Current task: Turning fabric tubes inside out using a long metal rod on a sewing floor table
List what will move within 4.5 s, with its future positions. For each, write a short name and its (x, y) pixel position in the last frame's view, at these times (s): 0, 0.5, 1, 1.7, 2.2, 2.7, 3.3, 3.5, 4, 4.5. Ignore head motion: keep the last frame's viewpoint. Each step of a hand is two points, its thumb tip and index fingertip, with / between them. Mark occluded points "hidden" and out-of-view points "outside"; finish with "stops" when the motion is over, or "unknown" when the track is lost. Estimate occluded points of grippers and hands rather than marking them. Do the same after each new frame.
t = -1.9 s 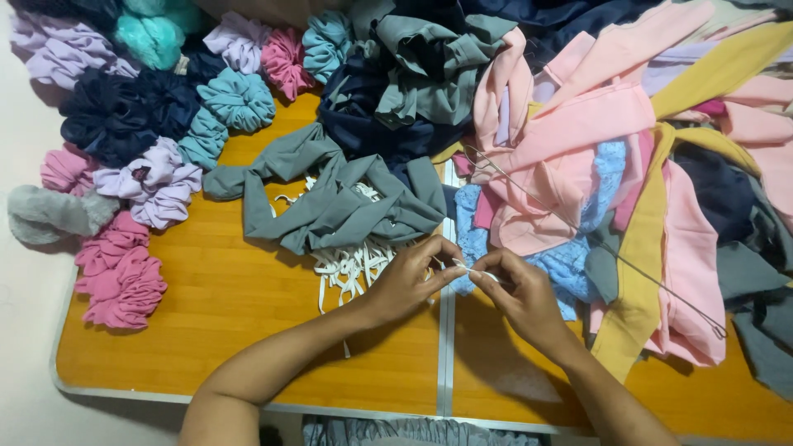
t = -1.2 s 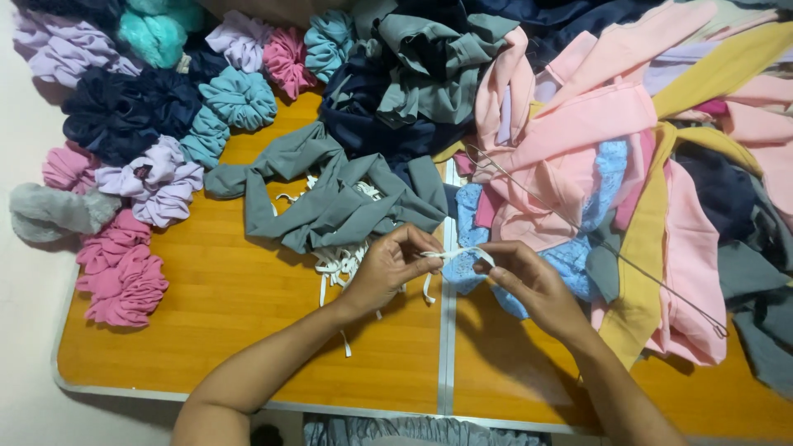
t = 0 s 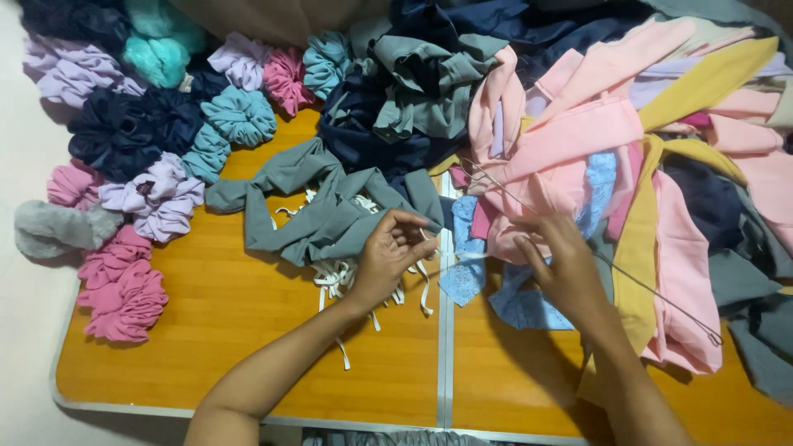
white elastic strip: (444, 251) (437, 255) (444, 234) (447, 248) (439, 242) (445, 245) (427, 280) (428, 276) (428, 261) (428, 256)
long metal rod with loop ends: (592, 253) (588, 258) (573, 278) (540, 293) (534, 301) (532, 302) (553, 332) (556, 328) (571, 315) (552, 297)
left hand: (435, 244)/(423, 221) (434, 226)/(428, 215) (430, 225)/(436, 213) (440, 244)/(437, 234) (424, 235)/(422, 232) (432, 251)/(426, 243) (428, 234)/(450, 228) (396, 208)/(424, 202) (411, 236)/(415, 213) (429, 237)/(417, 222)
right hand: (513, 243)/(508, 225) (492, 206)/(496, 195) (489, 227)/(480, 215) (494, 261)/(470, 237) (477, 272)/(464, 242) (476, 267)/(456, 224) (446, 359)/(416, 347) (453, 346)/(422, 336) (473, 307)/(453, 304) (493, 265)/(472, 256)

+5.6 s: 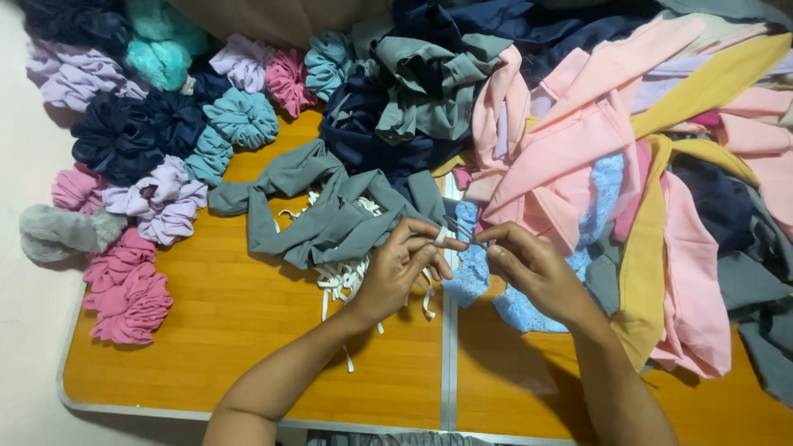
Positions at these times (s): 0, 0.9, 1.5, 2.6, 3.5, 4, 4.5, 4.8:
white elastic strip: (439, 251) (446, 242) (442, 240) (451, 240) (440, 214) (439, 204) (452, 230) (467, 239)
long metal rod with loop ends: (545, 304) (541, 308) (540, 308) (538, 320) (539, 325) (547, 313) (553, 307) (556, 309)
left hand: (433, 243)/(437, 234) (439, 244)/(439, 239) (439, 244)/(441, 229) (455, 268)/(440, 227) (438, 253)/(430, 239) (415, 200)/(421, 180) (444, 224)/(453, 213) (466, 245)/(447, 221)
right hand: (492, 248)/(472, 238) (477, 256)/(461, 247) (474, 260)/(466, 254) (462, 244)/(460, 244) (459, 263)/(447, 231) (475, 246)/(467, 231) (489, 234)/(476, 214) (487, 237)/(479, 218)

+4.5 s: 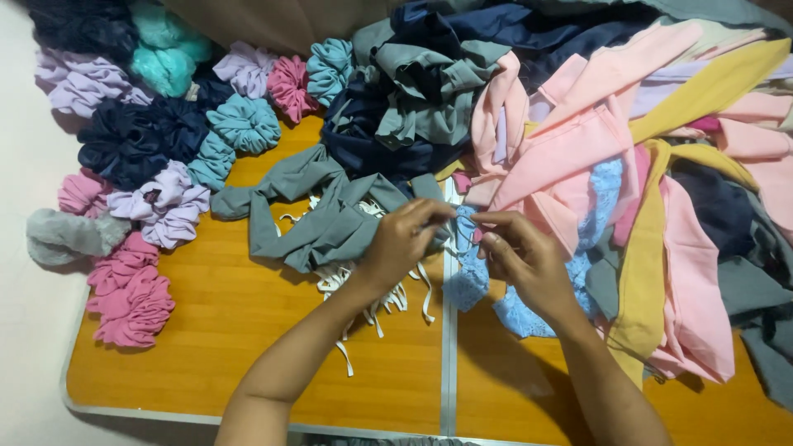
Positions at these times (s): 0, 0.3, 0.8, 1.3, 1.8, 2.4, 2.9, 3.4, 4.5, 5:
white elastic strip: (451, 233) (466, 241) (461, 245) (464, 252) (453, 260) (459, 238) (466, 244) stops
long metal rod with loop ends: (551, 310) (554, 312) (553, 319) (559, 322) (564, 326) (561, 327) (559, 332) (561, 334) (549, 343) (546, 342)
left hand: (443, 227)/(451, 216) (464, 248)/(445, 224) (465, 244)/(469, 230) (472, 255)/(463, 232) (460, 251)/(463, 244) (453, 229)/(438, 221) (463, 237)/(469, 229) (466, 249)/(467, 238) (458, 244)/(464, 235) (460, 246)/(463, 237)
right hand: (488, 236)/(475, 217) (486, 240)/(477, 221) (477, 244)/(469, 228) (469, 248)/(467, 235) (482, 236)/(478, 235) (481, 242)/(476, 242) (478, 238)/(476, 237) (469, 241)/(465, 236) (476, 239)/(474, 234) (476, 235)/(472, 228)

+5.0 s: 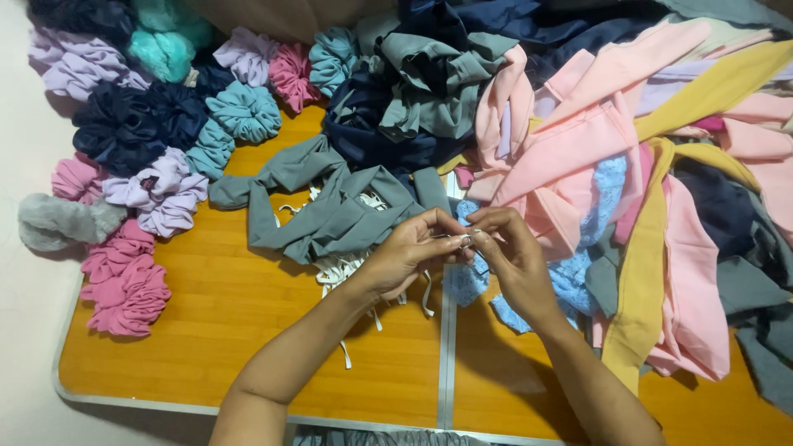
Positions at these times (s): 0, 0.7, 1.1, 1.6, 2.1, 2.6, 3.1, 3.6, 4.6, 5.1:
white elastic strip: (466, 242) (458, 243) (482, 258) (471, 228) (468, 227) (461, 228) (464, 239) (463, 237) (455, 218) (456, 220)
long metal rod with loop ends: (548, 339) (547, 324) (556, 313) (561, 304) (558, 311) (557, 308) (561, 314) (557, 324) (550, 329) (556, 326)
left hand: (463, 241)/(466, 233) (440, 210)/(442, 202) (473, 275)/(473, 240) (458, 238)/(448, 227) (456, 226)/(461, 217) (458, 236)/(445, 211) (464, 246)/(458, 223) (453, 242)/(454, 236) (447, 213)/(451, 205) (460, 220)/(464, 212)
right hand: (479, 232)/(476, 225) (469, 260)/(455, 255) (485, 241)/(472, 236) (507, 227)/(512, 215) (505, 238)/(484, 217) (484, 242)/(469, 221) (472, 247)/(468, 221) (483, 227)/(476, 223) (482, 222)/(476, 216) (478, 223)/(474, 217)

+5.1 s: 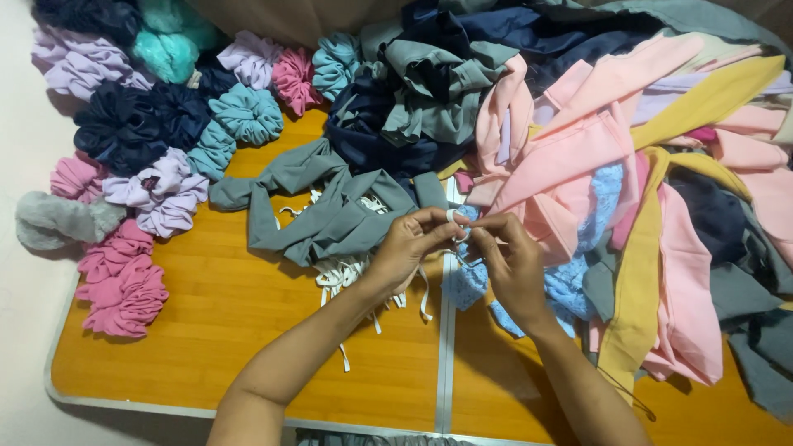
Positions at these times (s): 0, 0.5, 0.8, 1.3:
white elastic strip: (456, 225) (460, 247) (463, 256) (453, 244)
left hand: (460, 226)/(464, 218) (460, 250)/(457, 242) (462, 271)/(461, 257) (455, 243)/(450, 241)
right hand: (477, 229)/(473, 223) (469, 235)/(465, 229) (467, 239)/(465, 230) (463, 245)/(472, 235)

